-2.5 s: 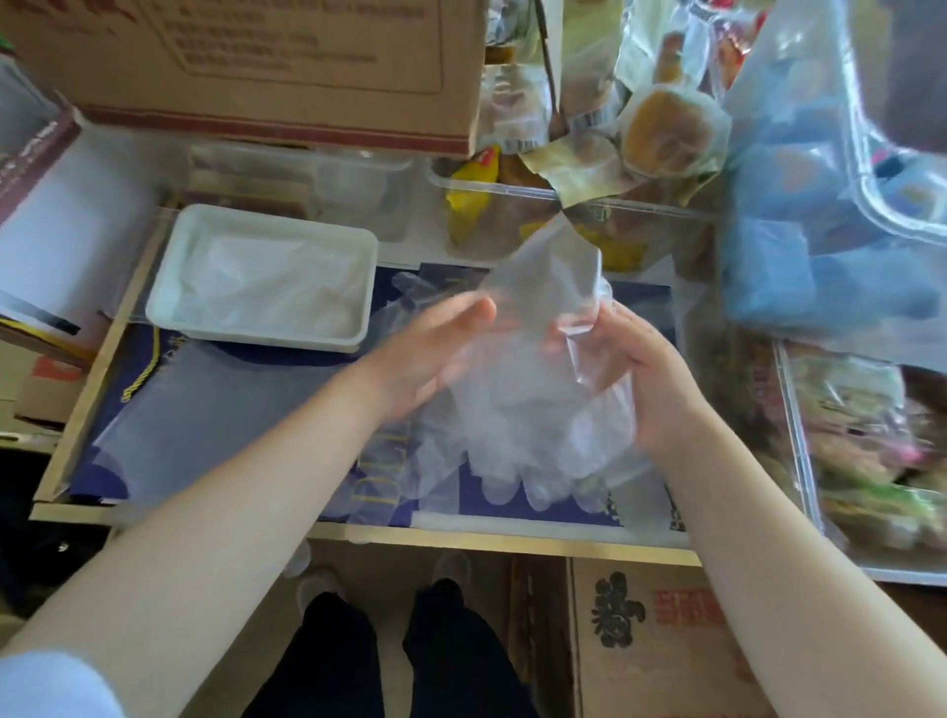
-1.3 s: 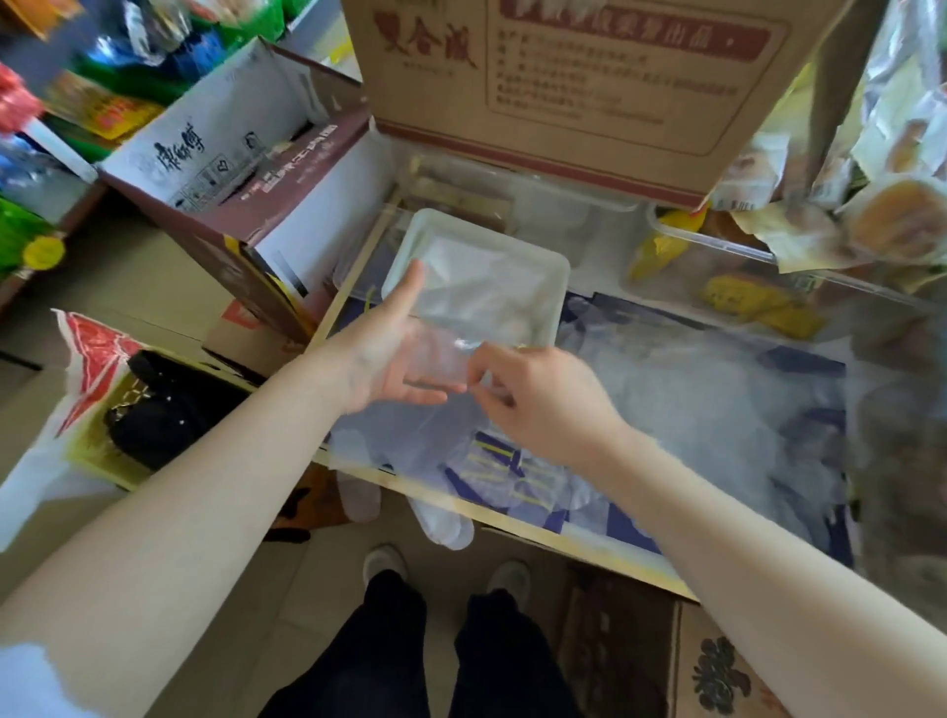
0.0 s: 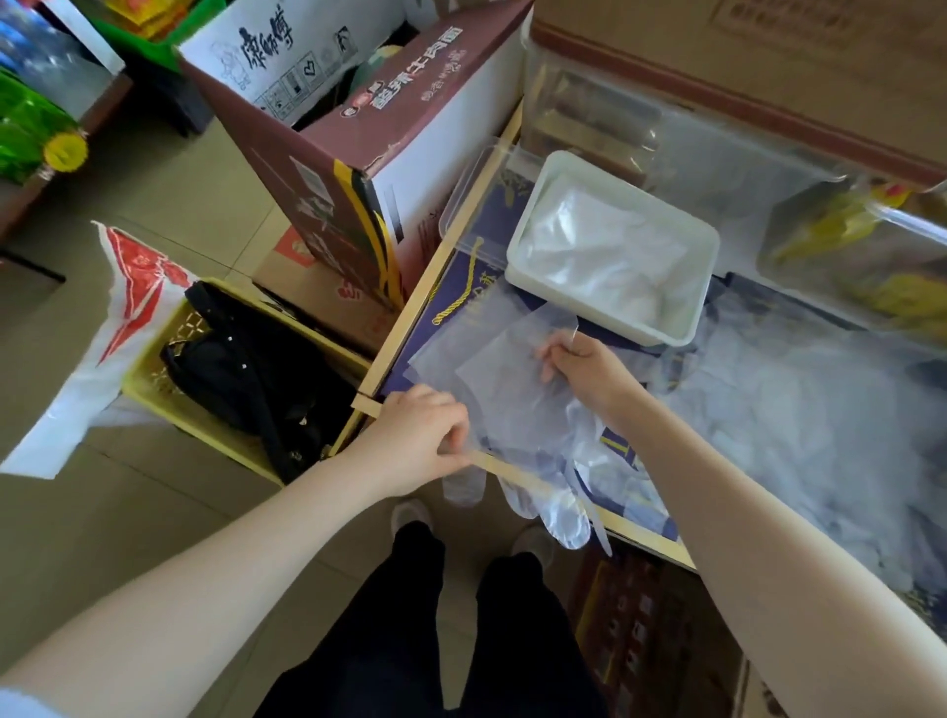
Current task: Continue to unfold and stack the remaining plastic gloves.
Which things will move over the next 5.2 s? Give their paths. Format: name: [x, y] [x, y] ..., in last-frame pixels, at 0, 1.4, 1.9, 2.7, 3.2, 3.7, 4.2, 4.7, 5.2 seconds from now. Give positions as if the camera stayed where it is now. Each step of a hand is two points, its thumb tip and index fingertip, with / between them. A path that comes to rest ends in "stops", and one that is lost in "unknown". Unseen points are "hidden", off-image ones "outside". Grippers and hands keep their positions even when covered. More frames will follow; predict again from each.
clear plastic glove: [518, 407] [518, 404] [527, 388] [554, 381] [576, 369] [576, 369] hidden hidden hidden
clear plastic glove: hidden hidden hidden hidden hidden outside [759, 413] [561, 414] [539, 389]
left hand: [476, 448]/[459, 438] [477, 366]/[496, 339] [482, 391]/[501, 345] [533, 437]/[530, 324] [708, 406]/[718, 365] [886, 364]/[875, 374] [667, 303]/[647, 289] [488, 332]/[490, 349] [469, 327]/[465, 332]
right hand: [557, 352]/[540, 362] [557, 321]/[560, 331] [576, 357]/[581, 340] [672, 416]/[688, 382] [816, 402]/[799, 420] outside [817, 333]/[836, 350] [602, 364]/[617, 380] [619, 354]/[638, 329]

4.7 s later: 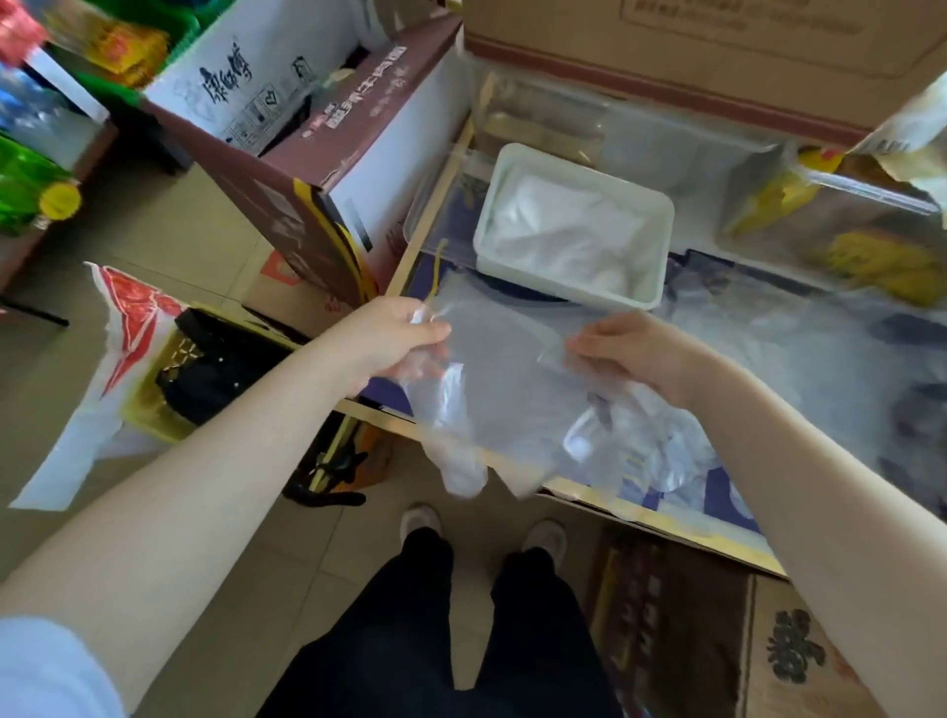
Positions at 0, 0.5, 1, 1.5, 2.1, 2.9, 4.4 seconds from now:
clear plastic glove: [518, 392] [502, 373] [478, 362] [475, 360] [527, 370] [538, 345] hidden
clear plastic glove: hidden hidden hidden hidden hidden [765, 368] [562, 399]
left hand: [452, 325]/[454, 341] [437, 323]/[435, 329] [446, 328]/[448, 339] [434, 334]/[422, 302] [485, 418]/[502, 329] [742, 323]/[733, 290] [506, 347]/[498, 362]
right hand: [563, 345]/[577, 359] [581, 335]/[598, 310] [463, 399]/[475, 344] [493, 360]/[511, 340] [553, 409]/[592, 357] [822, 334]/[824, 349] [589, 340]/[610, 362]

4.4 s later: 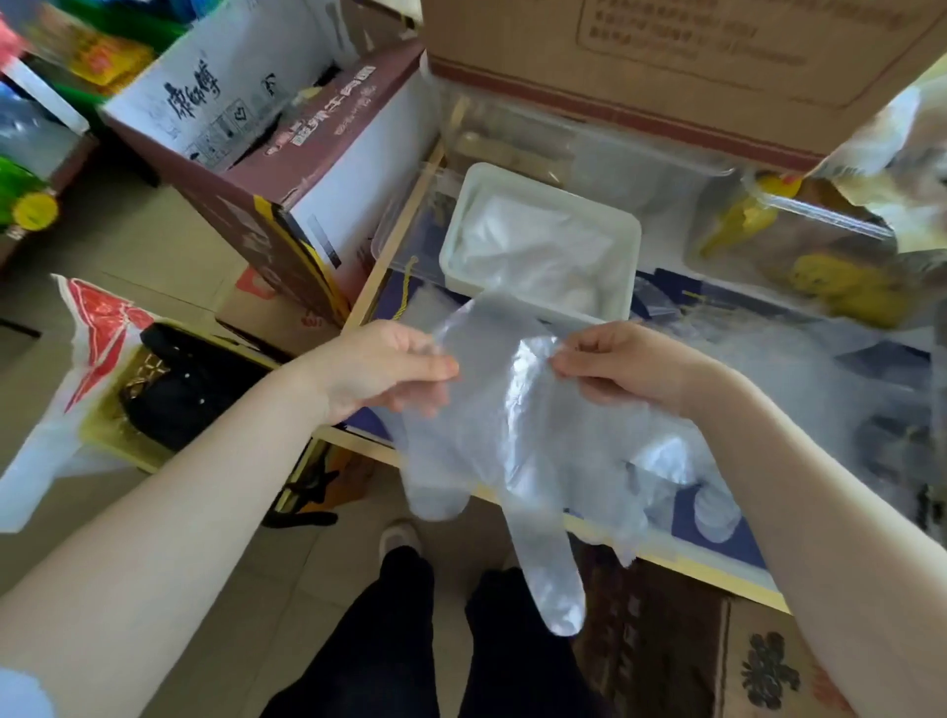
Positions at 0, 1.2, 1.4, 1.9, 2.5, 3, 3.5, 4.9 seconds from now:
clear plastic glove: [518, 422] [409, 376] [410, 364] [400, 360] [397, 368] [464, 376] [555, 413] [555, 413]
left hand: [463, 368]/[456, 384] [406, 344]/[402, 356] [398, 356]/[383, 372] [410, 345]/[405, 355] [409, 347]/[395, 341] [459, 448]/[472, 346] [516, 410]/[497, 338] [736, 319]/[755, 333]
right hand: [548, 361]/[570, 383] [542, 423]/[519, 363] [508, 437]/[485, 381] [399, 431]/[443, 393] [438, 387]/[472, 345] [478, 403]/[539, 340] [702, 390]/[763, 378] [781, 381]/[841, 299]

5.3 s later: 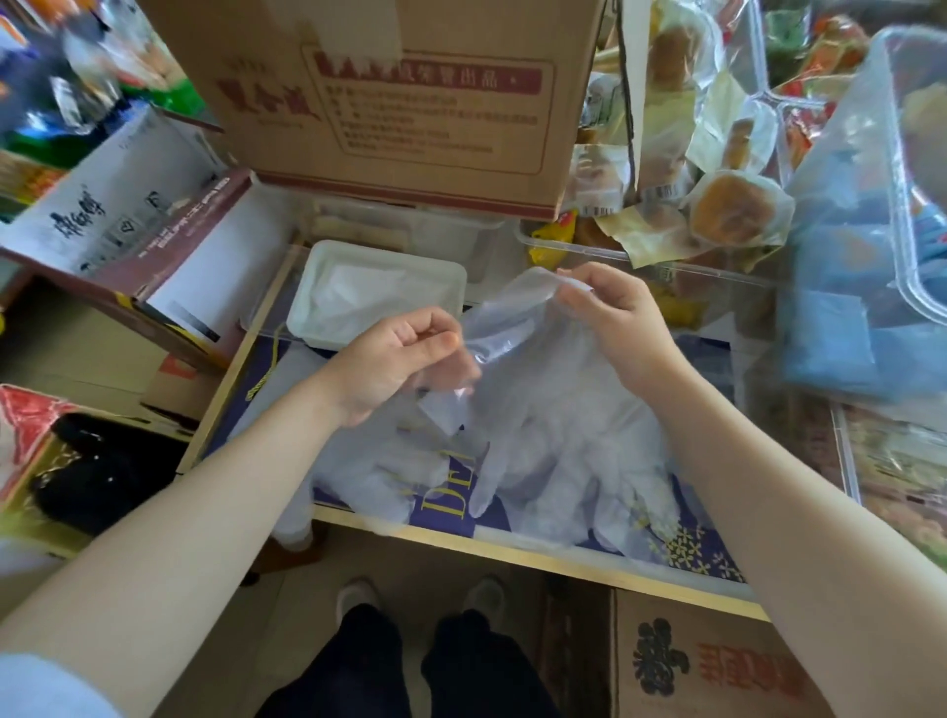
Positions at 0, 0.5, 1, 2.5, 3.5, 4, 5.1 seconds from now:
clear plastic glove: [533, 363] [433, 402] [335, 420] [366, 429] [323, 415] [323, 415] hidden
clear plastic glove: hidden hidden hidden hidden hidden [582, 396] [359, 365]
left hand: [468, 346]/[464, 350] [397, 297]/[444, 327] [276, 363]/[285, 363] [315, 460]/[334, 390] [417, 425]/[421, 420] [550, 379]/[545, 382] [299, 366]/[303, 360]
right hand: [555, 285]/[556, 308] [406, 283]/[385, 334] [338, 369]/[365, 329] [416, 436]/[431, 402] [548, 425]/[560, 427] [628, 346]/[612, 377] [438, 284]/[423, 290]

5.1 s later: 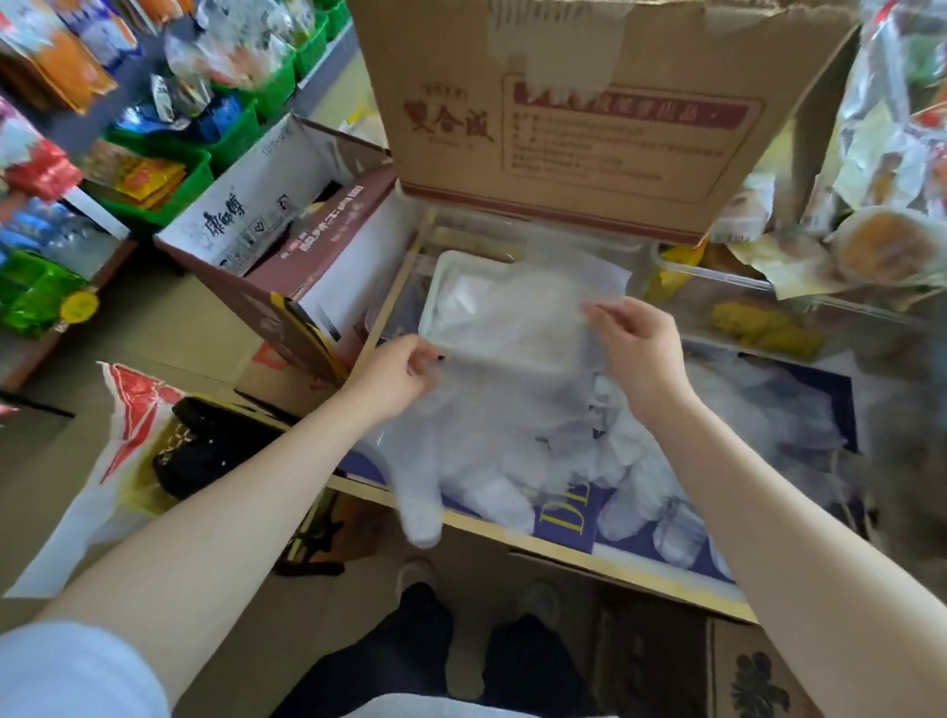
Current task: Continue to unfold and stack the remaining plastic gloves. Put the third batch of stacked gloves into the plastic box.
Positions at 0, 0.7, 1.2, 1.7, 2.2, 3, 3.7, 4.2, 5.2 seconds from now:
clear plastic glove: [503, 378] [429, 430] [436, 425] [449, 437] [455, 440] [450, 440] hidden hidden hidden
stack of clear plastic gloves: [473, 437] [473, 437] [473, 437] [473, 437] [473, 437] [448, 439] [433, 448] [428, 440] [426, 399]
left hand: [441, 374]/[442, 367] [408, 400]/[408, 412] [402, 379]/[402, 360] [431, 452]/[446, 392] [433, 461]/[444, 390] [432, 462]/[445, 389] [403, 466]/[380, 426] [395, 440]/[352, 394] [399, 355]/[411, 343]
right hand: [593, 306]/[579, 311] [418, 447]/[429, 407] [440, 453]/[473, 395] [453, 398]/[465, 357] [482, 400]/[483, 409] [469, 439]/[475, 392] [451, 429]/[479, 382] [443, 415]/[444, 409] [463, 410]/[458, 400]

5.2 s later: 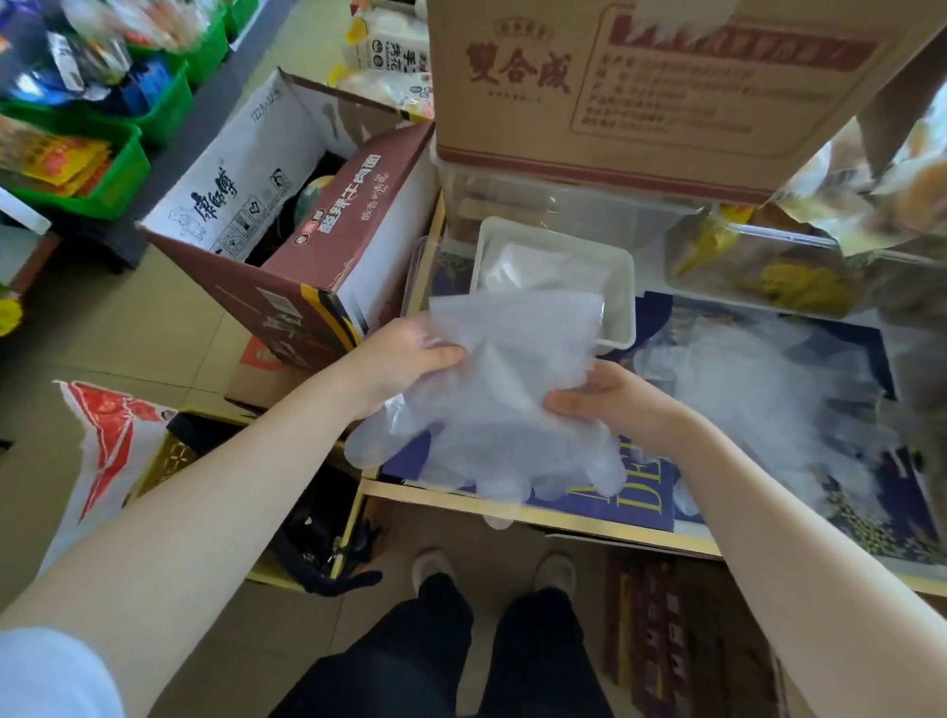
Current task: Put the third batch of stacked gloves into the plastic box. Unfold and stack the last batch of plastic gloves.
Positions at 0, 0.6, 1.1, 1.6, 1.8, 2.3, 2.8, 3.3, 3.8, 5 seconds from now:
stack of clear plastic gloves: [506, 392] [515, 313] [516, 291] [506, 293] [509, 297] [517, 320] [532, 349] [556, 291] [568, 268] [567, 278]
left hand: [468, 345]/[478, 331] [455, 307]/[455, 310] [471, 327]/[466, 296] [456, 304]/[469, 300] [413, 266]/[474, 280] [497, 317]/[496, 298] [519, 312]/[517, 276] [498, 238]/[503, 255] [524, 243]/[494, 245] [500, 287]/[512, 267]
right hand: [543, 400]/[531, 390] [553, 377]/[545, 372] [561, 347]/[550, 339] [580, 325]/[567, 338] [560, 334]/[588, 369] [529, 321]/[535, 336] [523, 341]/[553, 364] [595, 293]/[589, 283] [615, 285]/[599, 273] [652, 342]/[663, 304]

